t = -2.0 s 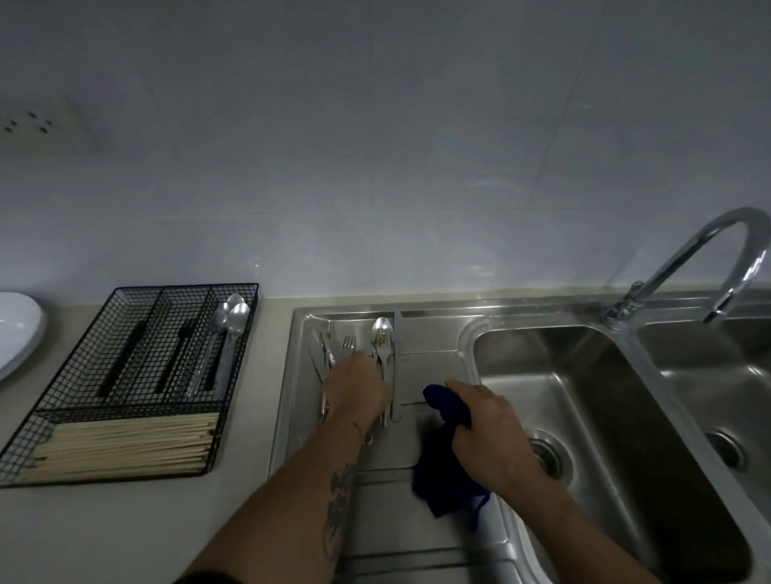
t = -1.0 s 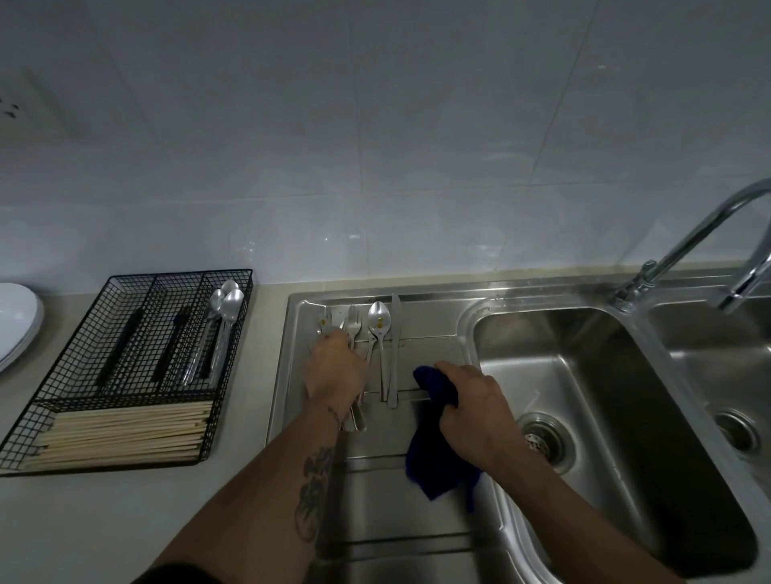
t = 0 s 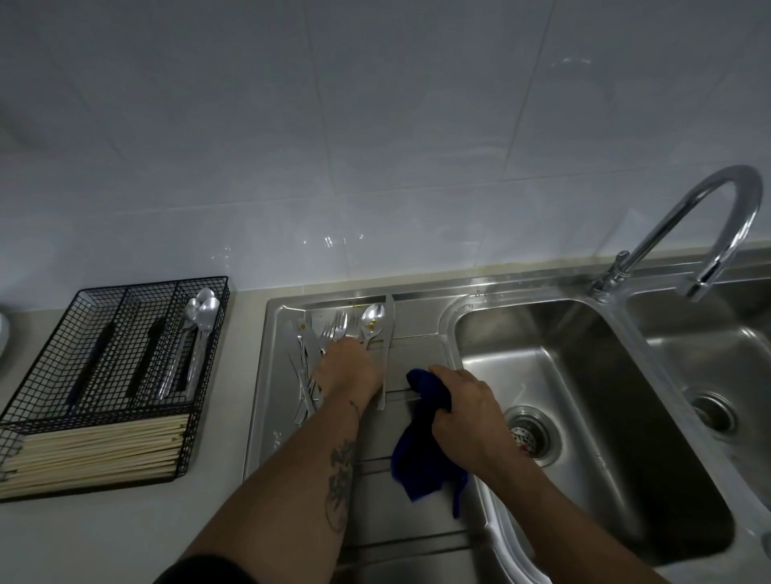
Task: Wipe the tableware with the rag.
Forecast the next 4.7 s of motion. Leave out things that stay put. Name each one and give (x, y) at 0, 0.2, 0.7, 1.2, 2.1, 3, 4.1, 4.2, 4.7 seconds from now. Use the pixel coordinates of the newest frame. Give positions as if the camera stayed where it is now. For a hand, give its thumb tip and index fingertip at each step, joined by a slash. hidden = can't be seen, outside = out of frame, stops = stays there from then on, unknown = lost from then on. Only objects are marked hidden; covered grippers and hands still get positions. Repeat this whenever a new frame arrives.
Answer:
blue rag: (420, 446) (421, 445) (407, 444) (373, 402) (296, 473) (361, 513) (438, 462) (413, 499) (331, 520)
metal spoon: (369, 331) (369, 329) (342, 357) (311, 406) (218, 486) (303, 484) (386, 460) (364, 454) (262, 423)
left hand: (366, 360)/(357, 358) (356, 357)/(353, 360) (326, 362)/(332, 374) (301, 398)/(306, 402) (226, 469)/(229, 472) (283, 470)/(293, 493) (388, 455)/(393, 459) (382, 454)/(383, 445) (268, 407)/(279, 415)
right hand: (447, 412)/(425, 380) (447, 410)/(426, 380) (428, 412)/(401, 381) (389, 462)/(373, 397) (312, 527)/(296, 442) (384, 511)/(350, 437) (458, 479)/(432, 403) (438, 476)/(419, 400) (364, 497)/(341, 423)

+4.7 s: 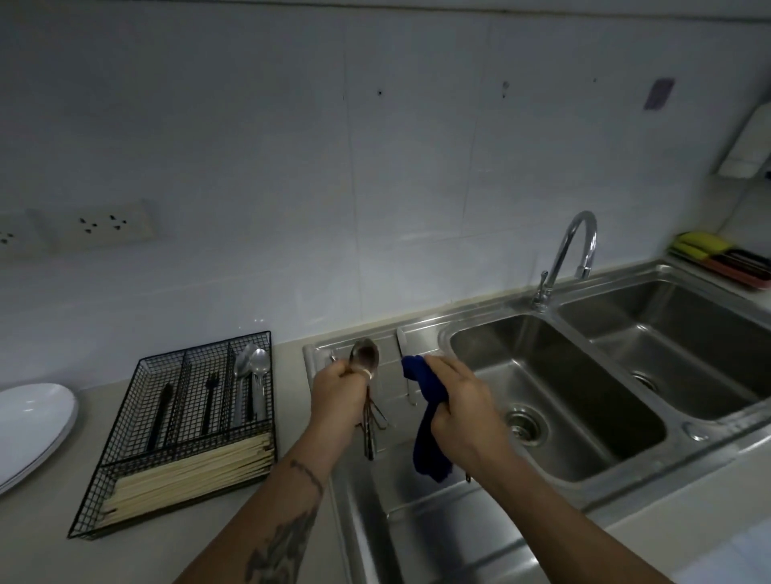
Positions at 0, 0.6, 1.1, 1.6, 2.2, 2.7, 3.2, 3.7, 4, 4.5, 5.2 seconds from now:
blue rag: (428, 420) (426, 410) (451, 412) (401, 419) (332, 426) (370, 432) (391, 431) (424, 429) (437, 422) (446, 421) (450, 423)
metal spoon: (365, 379) (391, 400) (416, 393) (365, 406) (290, 376) (245, 352) (251, 374) (250, 387) stops
left hand: (363, 372)/(370, 379) (362, 411)/(368, 387) (403, 384)/(407, 387) (357, 380)/(363, 391) (287, 370)/(296, 367) (262, 359)/(239, 357) (266, 397)/(255, 370) (370, 382)/(365, 387) (373, 386)/(366, 377) (382, 391)/(367, 380) (369, 387)/(362, 386)
right hand: (444, 401)/(422, 357) (439, 453)/(434, 386) (455, 428)/(447, 378) (415, 466)/(394, 397) (346, 418)/(325, 370) (388, 409)/(370, 374) (410, 405)/(391, 371) (442, 407)/(419, 371) (451, 396)/(426, 366) (460, 396)/(431, 366) (464, 398)/(433, 367)

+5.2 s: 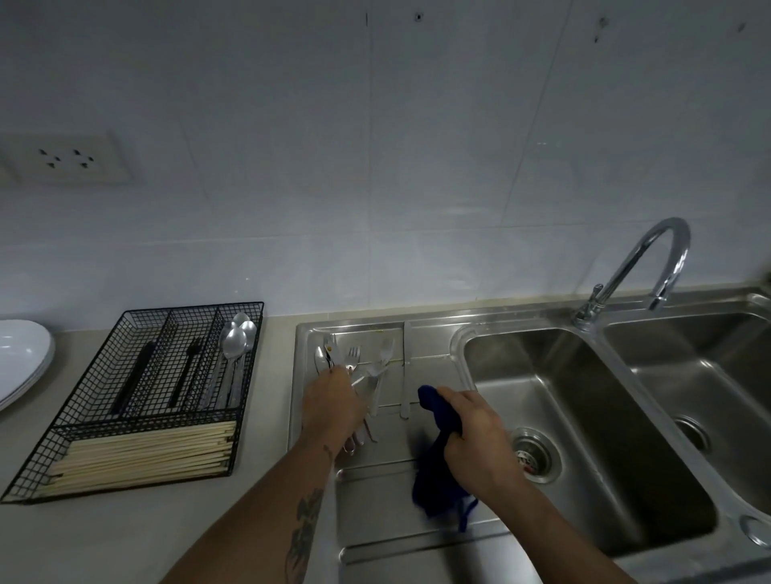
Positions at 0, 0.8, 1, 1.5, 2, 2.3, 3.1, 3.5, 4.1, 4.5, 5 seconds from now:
blue rag: (437, 462) (378, 435) (423, 446) (362, 454) (368, 478) (396, 465) (354, 474) (355, 485) (369, 444) (328, 423) (302, 400)
metal fork: (371, 374) (342, 424) (354, 427) (333, 447) (336, 439) (329, 434) (330, 411) (340, 429) (336, 406) (272, 390) (179, 360)
left hand: (356, 391)/(349, 388) (325, 430)/(323, 439) (297, 442)/(326, 432) (299, 454)/(311, 475) (302, 450)/(323, 457) (315, 443)/(308, 475) (321, 419)/(325, 415) (331, 428)/(338, 425) (316, 398)/(321, 403) (251, 374)/(252, 378) (179, 324)/(179, 345)
right hand: (461, 436)/(431, 389) (394, 487)/(380, 418) (439, 478)/(423, 423) (377, 504)/(355, 432) (384, 482)/(379, 413) (406, 477)/(401, 415) (359, 518)/(366, 428) (362, 489)/(366, 418) (373, 500)/(369, 421) (339, 471)/(328, 403) (322, 435)/(301, 376)

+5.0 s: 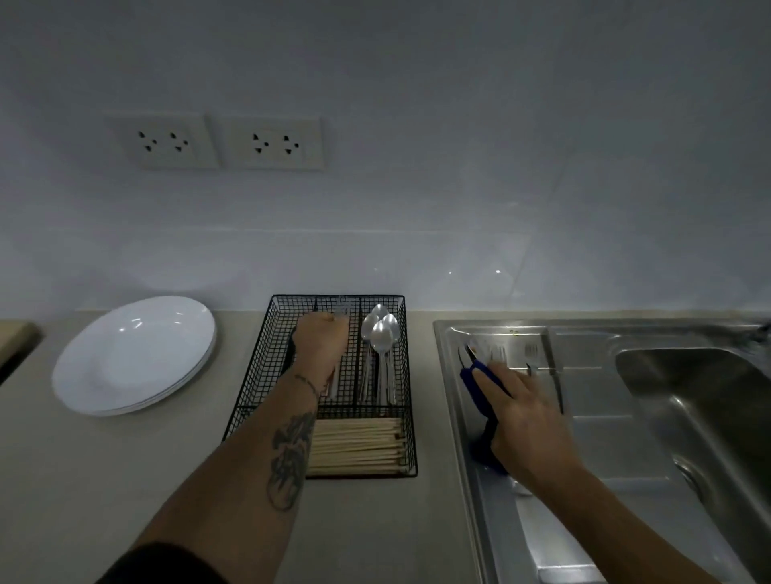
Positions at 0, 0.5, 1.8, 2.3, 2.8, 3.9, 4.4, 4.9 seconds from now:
blue rag: (483, 407) (556, 428) (640, 472) (679, 460) (617, 439) (567, 476) (574, 506) (551, 453)
metal fork: (531, 362) (531, 362) (527, 377) (558, 367) (552, 413) (527, 455) (513, 438) (514, 418)
left hand: (344, 314)/(347, 336) (382, 346)/(390, 349) (552, 401)/(528, 388) (572, 383)/(570, 379) (568, 419)/(567, 422) (533, 466)/(520, 476) (503, 419)/(528, 423) (507, 418)/(516, 408)
right hand: (507, 446)/(482, 381) (569, 443)/(552, 384) (655, 456)/(630, 412) (695, 448)/(664, 398) (629, 460)/(602, 405) (570, 509)/(568, 443) (605, 496)/(607, 433) (551, 506)/(553, 426)

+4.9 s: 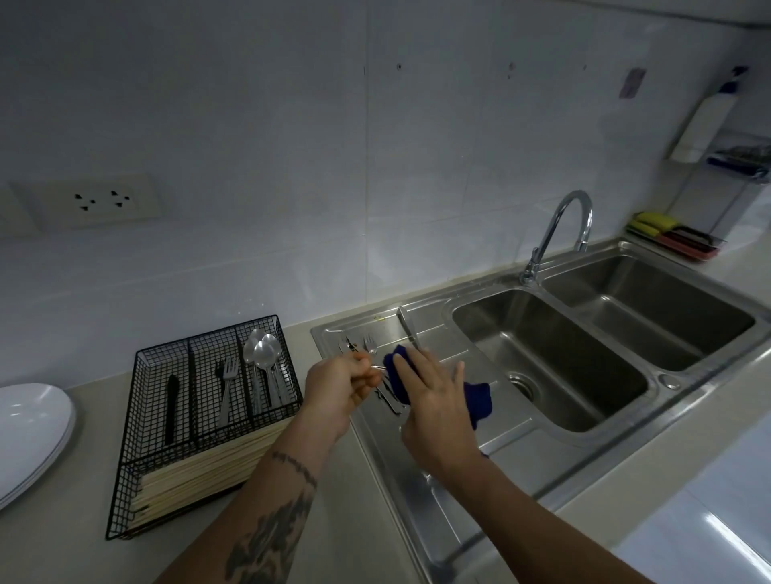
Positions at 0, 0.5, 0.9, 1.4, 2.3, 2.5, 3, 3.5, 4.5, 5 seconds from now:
blue rag: (401, 379) (392, 408) (355, 417) (331, 405) (413, 413) (437, 413) (458, 402) (465, 388) stops
metal fork: (376, 368) (367, 371) (311, 381) (224, 383) (231, 390) stops
metal fork: hidden hidden hidden hidden hidden hidden hidden hidden (375, 347) (376, 321)
left hand: (367, 367)/(371, 357) (360, 371)/(365, 362) (313, 380)/(319, 378) (212, 361)/(228, 364) (338, 385)/(340, 366) (365, 383)/(370, 389) (386, 359)/(379, 360) (385, 351)/(369, 342) (388, 342)/(387, 337) (374, 322)/(379, 319)
right hand: (412, 416)/(397, 360) (400, 420)/(385, 363) (365, 433)/(345, 377) (352, 440)/(322, 379) (426, 428)/(407, 379) (453, 424)/(430, 377) (474, 407)/(448, 366) (474, 383)/(451, 352) (477, 373)/(455, 343) (472, 378)/(453, 345)

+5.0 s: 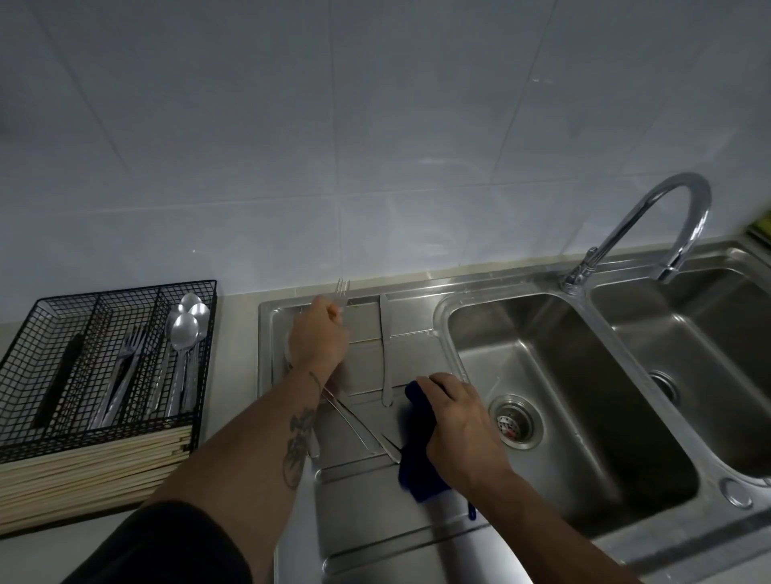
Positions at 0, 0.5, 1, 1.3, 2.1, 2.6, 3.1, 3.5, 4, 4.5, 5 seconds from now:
blue rag: (418, 446) (425, 416) (383, 385) (361, 443) (279, 474) (280, 535) (273, 509) (285, 476) (296, 510) (257, 477) (208, 464)
metal fork: (334, 315) (362, 315) (349, 379) (304, 399) (227, 451) (242, 460) (245, 457) (240, 435) (245, 419) (212, 414) (162, 390)
left hand: (332, 316)/(338, 314) (359, 315)/(362, 309) (345, 380)/(345, 355) (290, 402)/(298, 384) (222, 455)/(224, 458) (233, 467)/(227, 462) (233, 440)/(246, 430) (218, 425)/(225, 415) (229, 416)/(236, 411) (205, 399)/(200, 413) (173, 386)/(162, 398)
right hand: (431, 434)/(419, 379) (443, 410)/(421, 363) (402, 429)/(382, 360) (375, 443)/(366, 375) (298, 524)/(267, 442) (313, 528)/(295, 449) (283, 516)/(279, 435) (283, 515)/(281, 440) (319, 493)/(306, 443) (260, 531)/(248, 444) (231, 497)/(201, 421)

